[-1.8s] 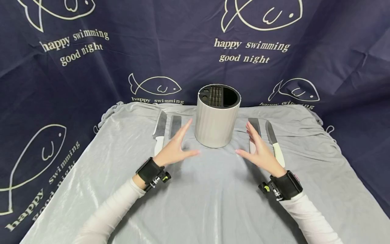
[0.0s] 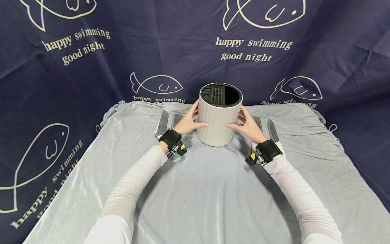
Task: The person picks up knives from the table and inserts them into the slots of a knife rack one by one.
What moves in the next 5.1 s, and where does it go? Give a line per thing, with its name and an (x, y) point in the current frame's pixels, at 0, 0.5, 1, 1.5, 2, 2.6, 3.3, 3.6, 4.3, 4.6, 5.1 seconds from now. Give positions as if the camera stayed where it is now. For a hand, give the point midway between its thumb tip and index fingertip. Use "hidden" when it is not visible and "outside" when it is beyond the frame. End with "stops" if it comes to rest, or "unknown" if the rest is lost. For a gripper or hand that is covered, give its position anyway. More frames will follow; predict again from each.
white cylindrical knife rack with black top: (218, 115) (218, 115) (219, 116) (219, 120) (220, 127) (220, 133) (219, 139) stops
left hand: (202, 109) (202, 110) (201, 112) (201, 115) (201, 124) (200, 131) (198, 137) stops
right hand: (232, 113) (232, 114) (232, 115) (233, 118) (235, 126) (236, 134) (235, 140) (235, 141) (235, 141) (235, 141) (240, 139)

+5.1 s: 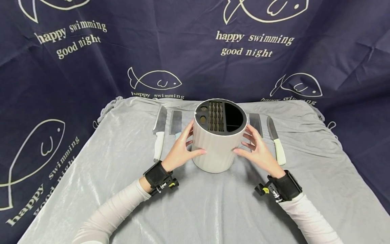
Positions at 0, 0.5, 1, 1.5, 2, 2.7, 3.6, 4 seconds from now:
small pointed knife with cream handle: (276, 139) (276, 139) (276, 139) (276, 139) (276, 139) (274, 140) (279, 135) (282, 129)
right hand: (239, 136) (261, 130) (274, 131) (278, 138) (277, 147) (277, 153) (288, 145) (297, 137)

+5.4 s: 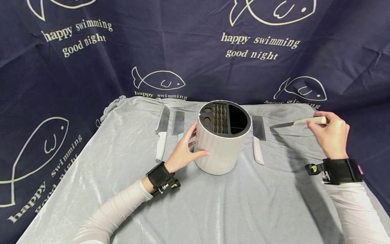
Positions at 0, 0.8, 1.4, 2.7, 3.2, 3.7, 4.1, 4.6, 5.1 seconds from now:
small pointed knife with cream handle: (294, 123) (294, 119) (293, 109) (294, 92) (285, 93) (273, 96) (271, 97) (270, 94) (266, 85)
right hand: (314, 116) (316, 108) (324, 101) (342, 86) (336, 84) (320, 85) (317, 81) (315, 74) (308, 57)

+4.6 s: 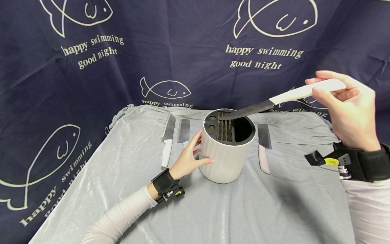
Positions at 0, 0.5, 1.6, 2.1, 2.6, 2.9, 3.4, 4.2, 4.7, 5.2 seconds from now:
small pointed knife with cream handle: (272, 102) (268, 93) (255, 87) (242, 98) (232, 108) (225, 114) (222, 118) (221, 119) stops
right hand: (317, 82) (308, 66) (287, 47) (265, 64) (250, 78) (238, 86) (231, 92) (234, 92) (250, 94) (264, 102)

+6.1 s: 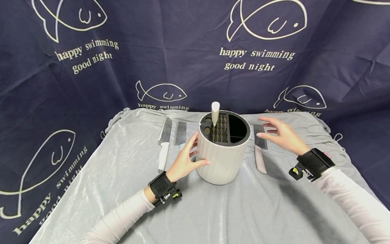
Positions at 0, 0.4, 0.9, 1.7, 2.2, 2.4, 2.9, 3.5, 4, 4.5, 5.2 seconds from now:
cleaver with pale pink handle: (258, 147) (258, 147) (258, 147) (258, 147) (258, 147) (258, 147) (259, 146) (259, 146) (259, 147) (259, 145) (259, 138)
right hand: (258, 127) (258, 136) (259, 144) (261, 152) (260, 155) (259, 153) (258, 155) (257, 158) (257, 158) (259, 155) (258, 145)

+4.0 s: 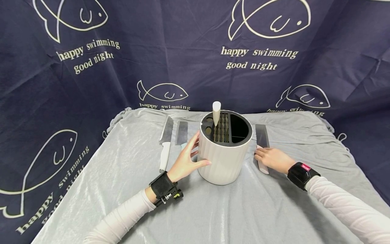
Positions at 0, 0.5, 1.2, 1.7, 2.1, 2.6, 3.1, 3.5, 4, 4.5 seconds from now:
cleaver with pale pink handle: (261, 147) (261, 145) (261, 138) (266, 131) (272, 126) (277, 122) (279, 121) (281, 120) (283, 119) (288, 115)
right hand: (259, 158) (261, 155) (260, 145) (268, 133) (274, 126) (282, 120) (287, 117) (292, 115) (296, 114) (304, 111)

